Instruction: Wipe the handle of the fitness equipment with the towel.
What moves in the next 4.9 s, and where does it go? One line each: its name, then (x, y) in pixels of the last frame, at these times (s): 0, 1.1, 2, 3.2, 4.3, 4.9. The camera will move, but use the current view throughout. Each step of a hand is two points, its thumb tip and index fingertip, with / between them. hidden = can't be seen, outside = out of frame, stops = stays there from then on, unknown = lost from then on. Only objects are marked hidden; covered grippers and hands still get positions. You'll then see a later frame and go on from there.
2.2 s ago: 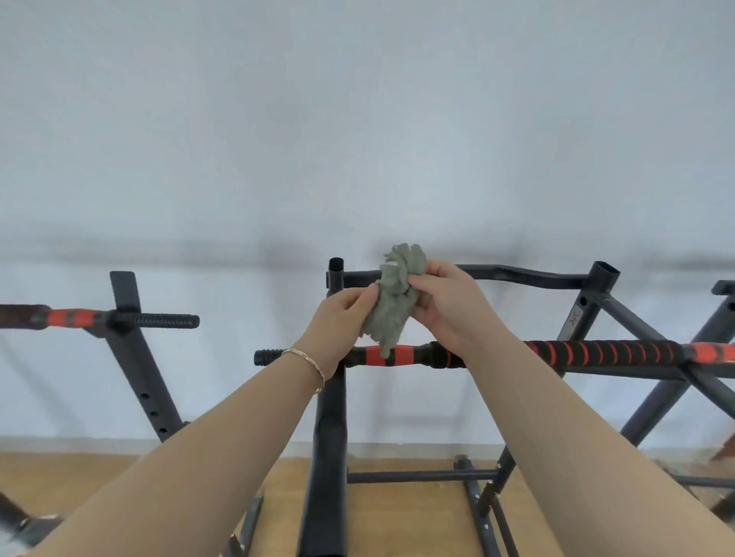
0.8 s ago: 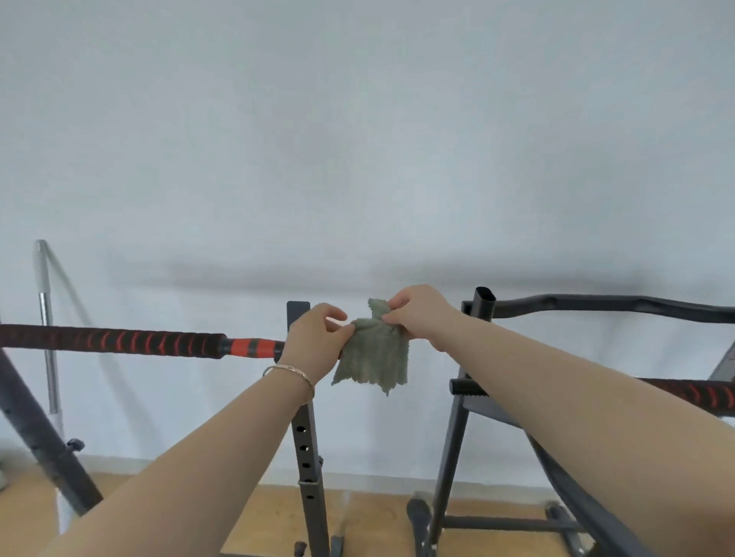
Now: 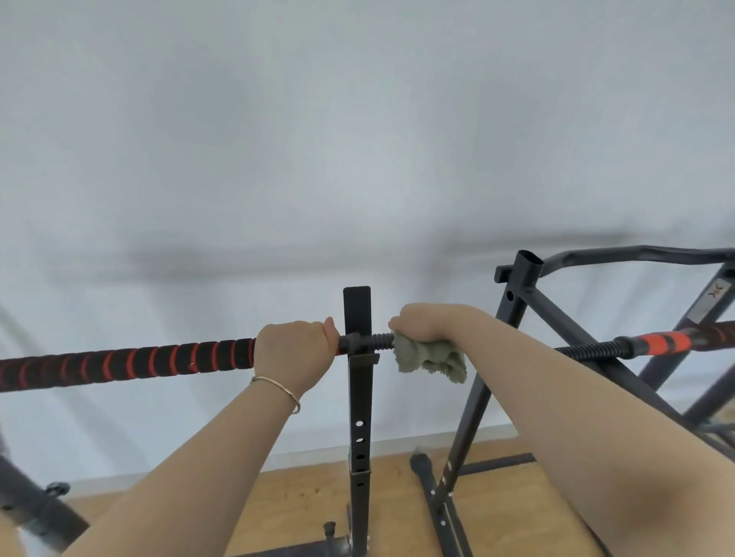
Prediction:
grey-green towel: (428, 355) (405, 357) (378, 349) (314, 322) (312, 352) (329, 346)
black and red barbell bar with foam grip: (109, 365) (105, 368) (89, 364) (75, 349) (74, 365) (97, 362)
left hand: (309, 337)/(321, 325) (295, 353)/(306, 347) (285, 334)/(275, 353) (248, 306)/(271, 271) (287, 323)/(264, 351) (336, 336)/(303, 343)
right hand: (399, 328)/(411, 351) (386, 315)/(387, 314) (359, 343)/(389, 334) (296, 322)/(334, 301) (338, 328)/(352, 327) (361, 329)/(383, 327)

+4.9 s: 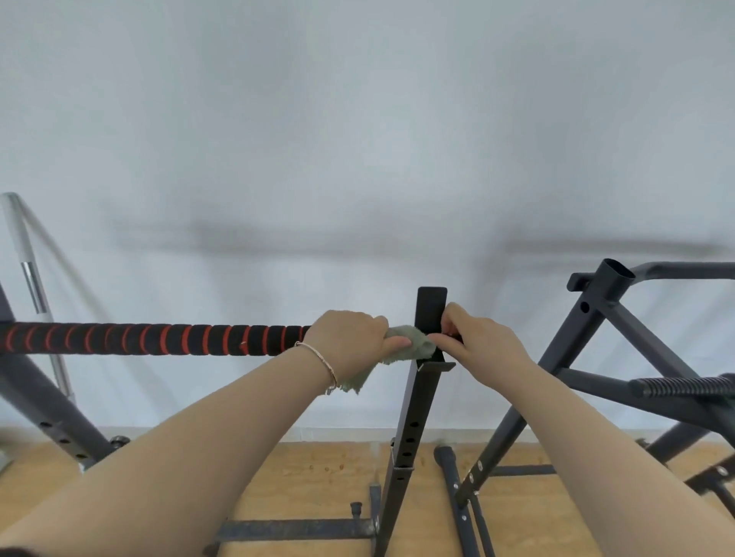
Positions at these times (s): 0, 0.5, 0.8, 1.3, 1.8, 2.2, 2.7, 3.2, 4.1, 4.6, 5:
grey-green towel: (396, 347) (374, 351) (364, 343) (339, 341) (304, 314) (260, 330) (253, 311) (221, 352) (252, 343) (255, 348) (207, 349)
black and red barbell bar with foam grip: (172, 339) (162, 340) (159, 340) (154, 340) (154, 340) (154, 340) (154, 340) (154, 340) (190, 337) stops
left hand: (405, 337)/(368, 340) (378, 348)/(350, 339) (364, 326)/(345, 340) (326, 346)/(315, 331) (283, 308)/(282, 308) (216, 327)/(224, 314) (210, 302)/(214, 302) (152, 323)/(164, 343) (212, 350)/(219, 336) (239, 336)/(236, 331) (204, 326)/(178, 336)
right hand: (431, 332)/(454, 332) (427, 333)/(455, 328) (407, 329)/(401, 318) (366, 319)/(367, 324) (324, 286)/(320, 290) (304, 327)/(302, 333) (301, 283)/(298, 289) (285, 348)/(275, 338) (328, 329)/(336, 336) (315, 338)/(290, 320) (283, 338)/(304, 330)

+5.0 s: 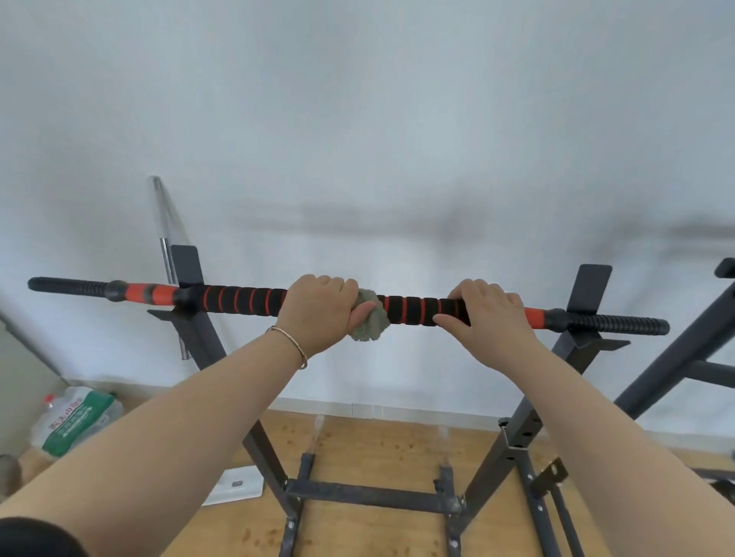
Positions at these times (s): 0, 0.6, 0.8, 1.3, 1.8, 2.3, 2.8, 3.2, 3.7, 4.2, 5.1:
grey-green towel: (367, 316) (388, 314) (376, 317) (364, 309) (386, 313) (343, 313) (335, 312) (300, 311) (293, 304) (388, 284) (447, 322)
black and red barbell bar with foam grip: (338, 306) (344, 306) (337, 309) (350, 306) (376, 310) (378, 310) (376, 313) (360, 310) (361, 311) (361, 311) (376, 309)
left hand: (370, 294)/(338, 303) (384, 288)/(357, 305) (377, 296)/(342, 307) (351, 283)/(345, 296) (390, 290)/(355, 305) (325, 295)/(321, 300) (327, 293)/(303, 305) (261, 313)/(271, 301) (289, 272)/(306, 268) (376, 276)/(351, 274) (365, 296)/(370, 288)
right hand: (438, 310)/(453, 303) (438, 303)/(420, 275) (446, 323)/(431, 303) (447, 302)/(423, 279) (451, 307)/(435, 289) (433, 306)/(423, 295) (433, 326)/(418, 315) (303, 302)/(334, 305) (321, 281)/(318, 286) (443, 241)/(434, 227) (412, 327)/(434, 306)

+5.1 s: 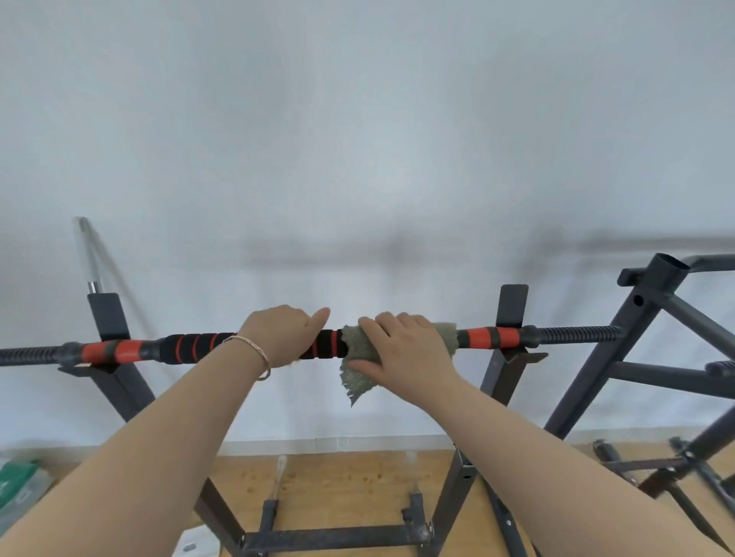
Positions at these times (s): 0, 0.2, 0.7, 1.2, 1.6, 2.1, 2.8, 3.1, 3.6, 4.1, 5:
grey-green towel: (385, 350) (392, 345) (374, 353) (370, 368) (370, 361) (363, 358) (373, 370) (370, 369) (375, 376) (375, 372) (336, 355)
black and red barbell bar with foam grip: (312, 343) (312, 343) (303, 350) (297, 348) (303, 349) (308, 343) (308, 349) (309, 354) (305, 354) (300, 353) (297, 347)
left hand: (304, 331)/(309, 322) (310, 330)/(313, 321) (298, 313)/(281, 328) (272, 321)/(255, 353) (274, 331)/(260, 337) (263, 331)/(269, 319) (262, 333)/(240, 354) (270, 335)/(252, 347) (264, 335)/(246, 344) (272, 336)/(238, 351) (243, 326)/(252, 320)
right hand: (349, 358)/(373, 335) (339, 358)/(378, 333) (334, 357)/(379, 343) (323, 360)/(362, 350) (326, 363)/(368, 344) (319, 357)/(356, 348) (318, 364)/(357, 358) (321, 373)/(359, 351) (323, 375)/(351, 361) (326, 378)/(353, 367) (310, 305)/(325, 294)

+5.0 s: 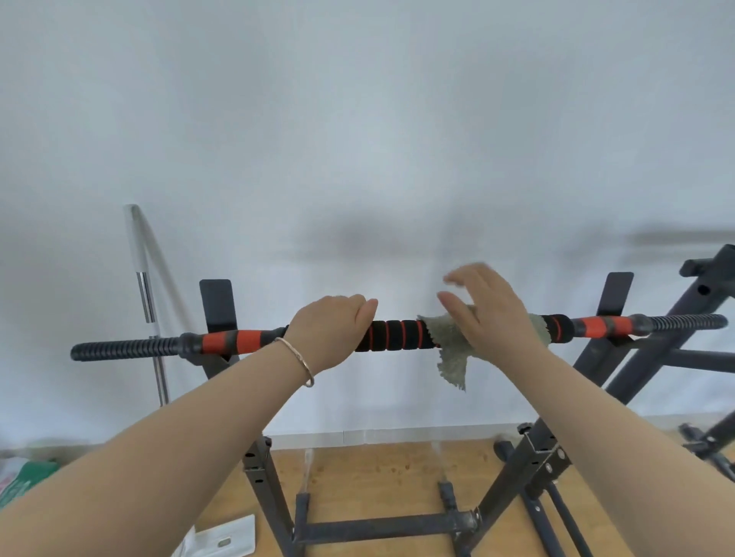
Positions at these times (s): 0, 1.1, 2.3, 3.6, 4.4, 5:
grey-green towel: (465, 341) (470, 351) (464, 350) (416, 362) (428, 341) (406, 352)
left hand: (352, 314)/(361, 308) (356, 317)/(341, 332) (340, 319)/(319, 350) (325, 339)/(335, 326) (323, 325)/(309, 331) (302, 328)/(313, 317)
right hand: (441, 291)/(442, 281) (398, 313)/(440, 338) (427, 316)/(442, 323) (379, 316)/(412, 331) (388, 326)/(415, 342) (401, 306)/(405, 307)

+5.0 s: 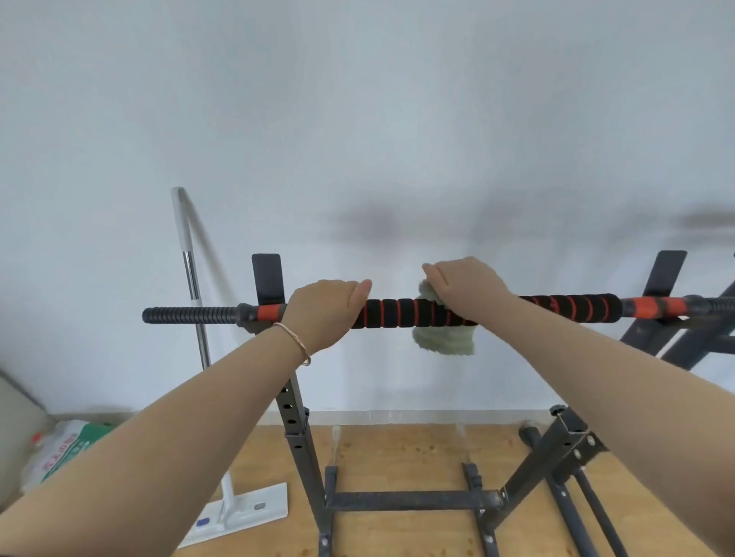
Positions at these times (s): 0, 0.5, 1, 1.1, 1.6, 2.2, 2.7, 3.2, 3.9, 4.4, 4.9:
grey-green towel: (444, 327) (424, 325) (408, 312) (412, 318) (405, 337) (399, 322) (364, 323) (377, 327) (340, 336) (328, 312) (286, 303)
black and red barbell bar with foam grip: (454, 311) (443, 310) (446, 312) (444, 310) (445, 310) (456, 308) (458, 310) (455, 311) (457, 311) (465, 296) (467, 296)
left hand: (346, 302)/(355, 292) (316, 304)/(329, 295) (319, 302)/(328, 294) (316, 303)/(327, 295) (320, 309)/(336, 277) (364, 281)/(360, 295) (278, 305)/(275, 300) (382, 312)/(368, 311) (344, 301)/(339, 307) (339, 274)/(326, 281) (305, 300)/(271, 291)
right hand: (440, 283)/(445, 284) (379, 298)/(412, 308) (371, 302)/(402, 304) (375, 305)/(404, 310) (363, 282)/(391, 310) (401, 289)/(410, 298) (398, 280)/(398, 292) (436, 311)/(412, 291) (404, 297)/(381, 283) (370, 285)/(404, 297) (360, 292)/(385, 307)

